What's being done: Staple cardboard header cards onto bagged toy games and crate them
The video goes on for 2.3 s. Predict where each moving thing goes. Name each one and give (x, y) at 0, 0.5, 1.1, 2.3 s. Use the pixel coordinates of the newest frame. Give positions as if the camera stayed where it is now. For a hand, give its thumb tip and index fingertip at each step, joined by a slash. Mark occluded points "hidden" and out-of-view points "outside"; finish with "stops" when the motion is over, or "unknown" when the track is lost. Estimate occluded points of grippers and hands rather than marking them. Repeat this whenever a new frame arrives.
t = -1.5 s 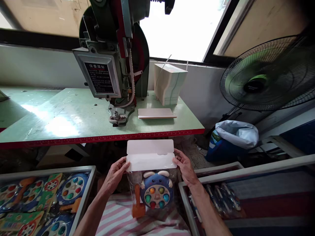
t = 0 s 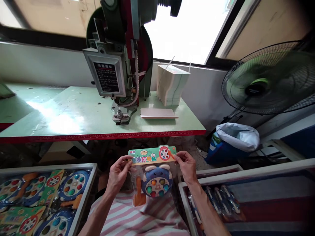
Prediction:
bagged blue toy game with orange hammer: (155, 183) (135, 149) (134, 137) (121, 137)
printed cardboard header card: (152, 155) (136, 123) (132, 110) (115, 109)
left hand: (132, 162)/(131, 158) (113, 125)/(109, 126) (111, 111)/(106, 110) (96, 111)/(96, 114)
right hand: (174, 155)/(176, 155) (156, 121)/(160, 123) (150, 108)/(155, 109) (135, 105)/(141, 106)

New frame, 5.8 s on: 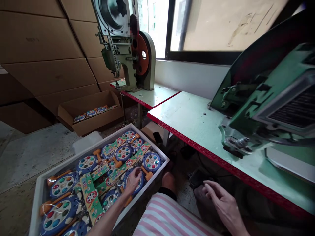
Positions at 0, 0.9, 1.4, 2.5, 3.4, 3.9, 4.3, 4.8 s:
bagged blue toy game with orange hammer: (134, 181) hidden hidden hidden (156, 190) stops
printed cardboard header card: (293, 161) (278, 164) (287, 166) (221, 208) (225, 212) (227, 215) (230, 210) (221, 202)
right hand: (206, 187)/(204, 184) outside outside outside outside outside outside outside

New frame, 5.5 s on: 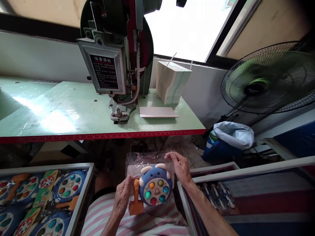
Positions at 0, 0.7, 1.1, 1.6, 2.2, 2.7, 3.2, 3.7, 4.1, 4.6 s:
bagged blue toy game with orange hammer: (153, 186) (157, 189) (157, 188) (159, 188) (158, 187) (160, 185) (161, 186) (162, 187) (161, 186) (158, 178)
printed cardboard header card: (149, 171) (150, 160) (149, 156) (155, 153) (155, 150) (155, 151) (157, 152) (158, 158) (157, 158) (155, 152)
left hand: (132, 175)/(138, 178) (135, 163)/(139, 164) (135, 163)/(135, 158) (137, 162)/(137, 159) (135, 157)/(138, 157) (136, 158)/(137, 155) (137, 158)/(138, 156) (137, 161)/(136, 152) (138, 160)/(140, 159) (136, 158)/(137, 154)
right hand: (172, 152)/(166, 156) (173, 155)/(169, 161) (174, 154)/(171, 160) (177, 155)/(175, 159) (179, 155)/(178, 159) (179, 154)/(181, 156) (180, 155)/(179, 148) (181, 158)/(179, 150) (182, 158)/(179, 158) (178, 153)/(180, 152)

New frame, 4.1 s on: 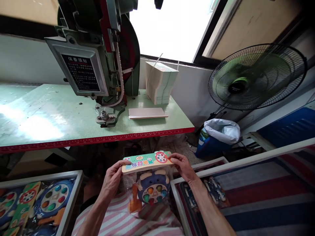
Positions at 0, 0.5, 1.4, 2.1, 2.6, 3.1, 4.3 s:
bagged blue toy game with orange hammer: (151, 189) (147, 181) (121, 142) (120, 140) (105, 144) (108, 142) (96, 182)
printed cardboard header card: (147, 161) (144, 155) (118, 112) (116, 109) (96, 111) (95, 110) (79, 145)
left hand: (127, 164)/(129, 163) (123, 162)/(126, 158) (93, 110)/(87, 111) (90, 109)/(84, 110) (68, 113)/(59, 115) (85, 115)/(91, 119) (60, 158)/(69, 165)
right hand: (172, 158)/(169, 158) (167, 154)/(170, 152) (137, 110)/(145, 110) (135, 108)/(142, 108) (121, 108)/(128, 107) (120, 104)/(128, 104) (96, 140)/(107, 148)

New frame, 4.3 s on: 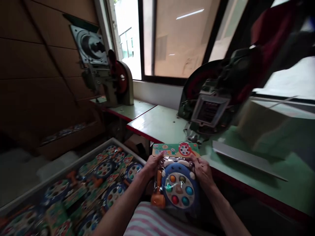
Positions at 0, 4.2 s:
right hand: (189, 154)/(191, 165) (262, 157)/(257, 159)

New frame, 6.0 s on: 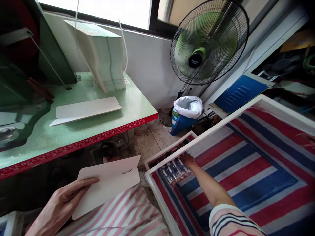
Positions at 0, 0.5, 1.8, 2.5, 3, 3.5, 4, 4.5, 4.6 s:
bagged blue toy game with orange hammer: (184, 163) (192, 165) (92, 227) outside outside (88, 225) (98, 228) (104, 220) (106, 220)
printed cardboard header card: (108, 184) (107, 177) (80, 200) (63, 206) (69, 203) (84, 191) (86, 199) (88, 188) (88, 189)
left hand: (90, 185)/(98, 182) (88, 183)/(96, 177) (85, 219)/(90, 215) (51, 228)/(78, 214) outside/(52, 225) (44, 223)/(71, 211) (52, 229)/(76, 213) (53, 215)/(75, 203) (53, 212)/(74, 201)
right hand: (180, 159)/(181, 155) (196, 163)/(195, 163) (75, 213)/(80, 207) outside/(37, 233) (120, 166)/(122, 165) (113, 171)/(115, 171) (116, 168)/(116, 172) (120, 166)/(122, 167) (120, 165)/(122, 166)

